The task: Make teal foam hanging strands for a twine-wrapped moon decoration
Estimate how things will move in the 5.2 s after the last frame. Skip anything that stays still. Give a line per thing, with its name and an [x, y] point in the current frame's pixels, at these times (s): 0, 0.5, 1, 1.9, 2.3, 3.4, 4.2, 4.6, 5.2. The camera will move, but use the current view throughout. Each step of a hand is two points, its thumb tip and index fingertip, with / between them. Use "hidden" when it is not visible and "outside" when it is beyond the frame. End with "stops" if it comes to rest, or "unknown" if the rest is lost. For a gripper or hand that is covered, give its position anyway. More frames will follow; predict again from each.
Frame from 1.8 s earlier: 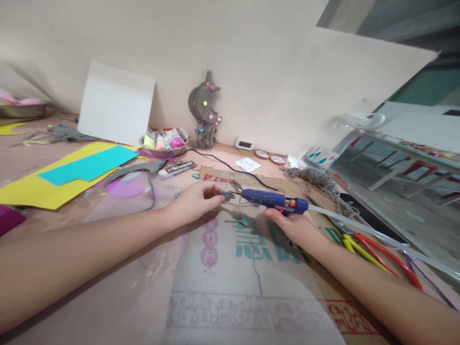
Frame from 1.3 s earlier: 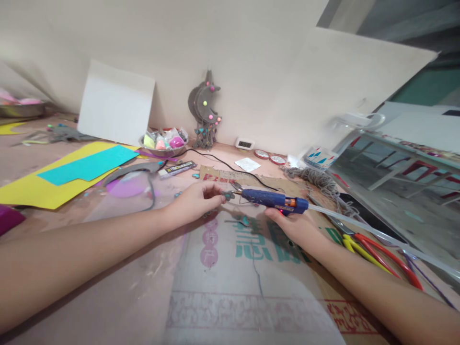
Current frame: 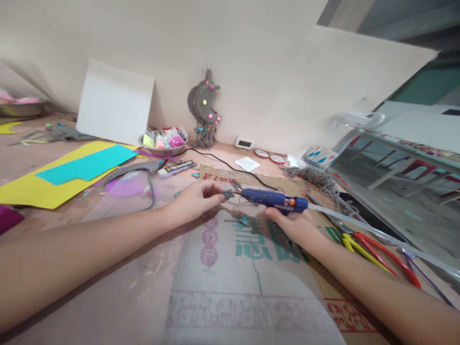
blue hot glue gun: [275, 199] [273, 199] [292, 169] [270, 159] stops
teal foam and twine flower charm: [229, 195] [228, 194] [228, 194] [230, 196] [229, 195] [229, 196] [229, 196] [230, 198] [234, 202]
left hand: [226, 199]/[224, 200] [227, 198]/[223, 199] [227, 197]/[223, 197] [228, 199]/[224, 200] [226, 197]/[224, 198] [227, 199]/[224, 202] [227, 199]/[223, 202] [227, 202]/[225, 204] [232, 207]/[230, 208]
right hand: [263, 206]/[261, 208] [263, 205]/[270, 218] [284, 174]/[276, 182] [273, 175]/[281, 168] [255, 203]/[255, 204] [237, 234]/[231, 226] [244, 216]/[233, 211] [252, 205]/[244, 210] [237, 204]/[237, 205]

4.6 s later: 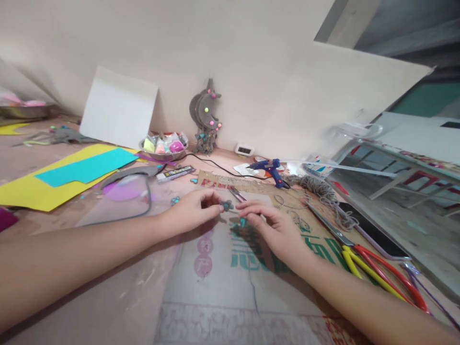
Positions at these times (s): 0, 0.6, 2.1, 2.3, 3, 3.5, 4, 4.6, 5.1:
teal foam and twine flower charm: [227, 205] [231, 209] [230, 222] [231, 221] [232, 223] [232, 220] stops
left hand: [224, 209]/[221, 211] [228, 215]/[227, 215] [227, 219]/[228, 220] [227, 219]/[228, 220] [229, 223]/[231, 224] [229, 218]/[228, 221] stops
right hand: [249, 213]/[240, 218] [234, 212]/[234, 212] [241, 222]/[235, 223] [239, 221]/[236, 221] [238, 222]/[235, 222] [244, 222]/[235, 217] [244, 217]/[237, 219] [243, 219]/[233, 220] [235, 226]/[234, 211]

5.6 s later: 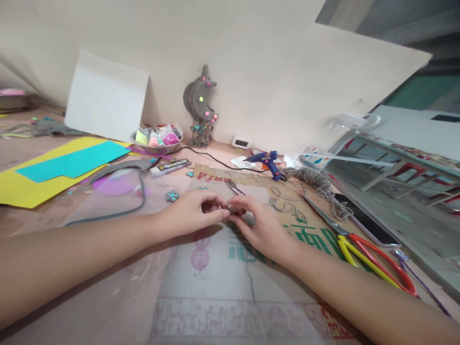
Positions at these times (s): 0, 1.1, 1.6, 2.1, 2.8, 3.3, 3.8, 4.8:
left hand: [228, 212]/[227, 214] [225, 216]/[224, 220] [228, 217]/[229, 220] [227, 215]/[230, 212] [227, 210]/[230, 207] [222, 198]/[222, 203] [218, 195]/[216, 208] [222, 206]/[227, 211]
right hand: [233, 216]/[228, 205] [234, 211]/[232, 214] [235, 210]/[233, 213] [237, 208]/[234, 211] [240, 206]/[236, 208] [241, 205]/[238, 209] [239, 210]/[237, 214] [240, 211]/[236, 216]

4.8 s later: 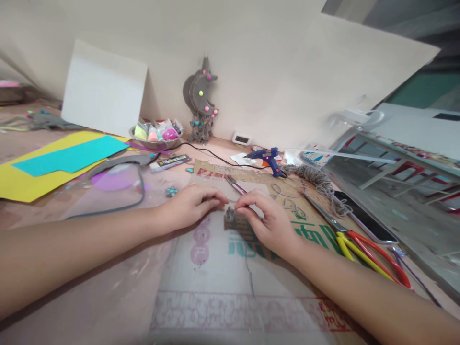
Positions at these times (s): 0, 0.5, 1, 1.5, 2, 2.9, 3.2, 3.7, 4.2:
teal foam and twine flower charm: [230, 214] [231, 217] [230, 206] [230, 205] [246, 201] [265, 193] [264, 204] [259, 203] [255, 196]
teal foam heart on twine: hidden hidden hidden hidden [250, 186] [272, 175] [270, 178] stops
teal heart and flower twine strand: hidden hidden hidden hidden hidden [201, 202] [198, 198] [197, 195] [207, 159]
left hand: [223, 202]/[227, 207] [227, 218]/[227, 218] [225, 206]/[224, 208] [226, 209]/[228, 209] [223, 203]/[227, 190] [199, 187]/[202, 181] [202, 173]/[199, 176] [203, 177]/[198, 177] [207, 131]/[210, 134]
right hand: [240, 207]/[237, 211] [237, 207]/[229, 207] [233, 214]/[223, 199] [241, 200]/[231, 198] [258, 192]/[241, 177] [280, 168]/[276, 172] [276, 170]/[274, 174] [275, 173]/[273, 178] [275, 172]/[272, 178]

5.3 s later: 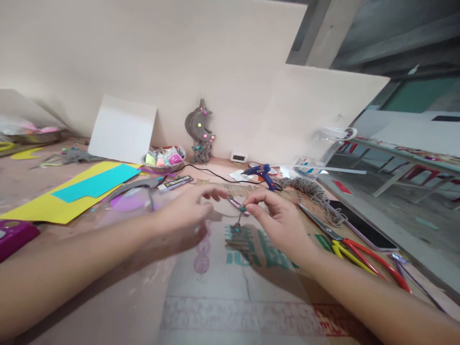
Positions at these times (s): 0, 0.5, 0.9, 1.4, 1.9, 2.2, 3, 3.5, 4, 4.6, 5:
teal foam and twine flower charm: [236, 230] [231, 229] [229, 231] [230, 229] [230, 228] [230, 223] [230, 221] [227, 216] stops
teal foam heart on twine: [243, 208] [238, 216] [238, 217] [237, 215] [240, 210] [240, 206] [241, 207] [231, 208] [229, 216] [226, 225] [228, 233]
left hand: [209, 204]/[225, 197] [235, 238]/[237, 215] [229, 240]/[239, 222] [228, 231]/[235, 225] [228, 225]/[232, 226] [228, 221]/[227, 224] [227, 216]/[226, 221] [226, 210]/[222, 216] stops
right hand: [248, 204]/[247, 207] [246, 213]/[243, 217] [246, 212]/[243, 216] [245, 211]/[242, 214] [246, 206]/[244, 207] [245, 202]/[243, 202] [244, 204]/[241, 202] [242, 204]/[238, 204] [251, 198]/[254, 210] [254, 194]/[262, 203] [247, 199]/[249, 206]

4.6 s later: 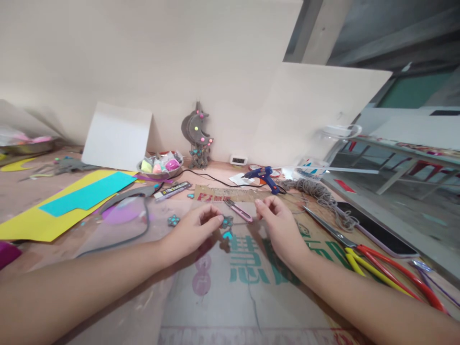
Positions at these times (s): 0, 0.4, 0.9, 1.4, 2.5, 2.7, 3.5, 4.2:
teal foam heart on twine: [228, 236] [229, 245] [230, 234] hidden [251, 245] hidden hidden [247, 244]
right hand: [257, 199]/[266, 209] [249, 206]/[251, 213] [245, 211]/[248, 212] [241, 218]/[239, 209] [234, 222]/[235, 226] [243, 212]/[240, 212] [236, 221]/[234, 224] [235, 222]/[234, 226]

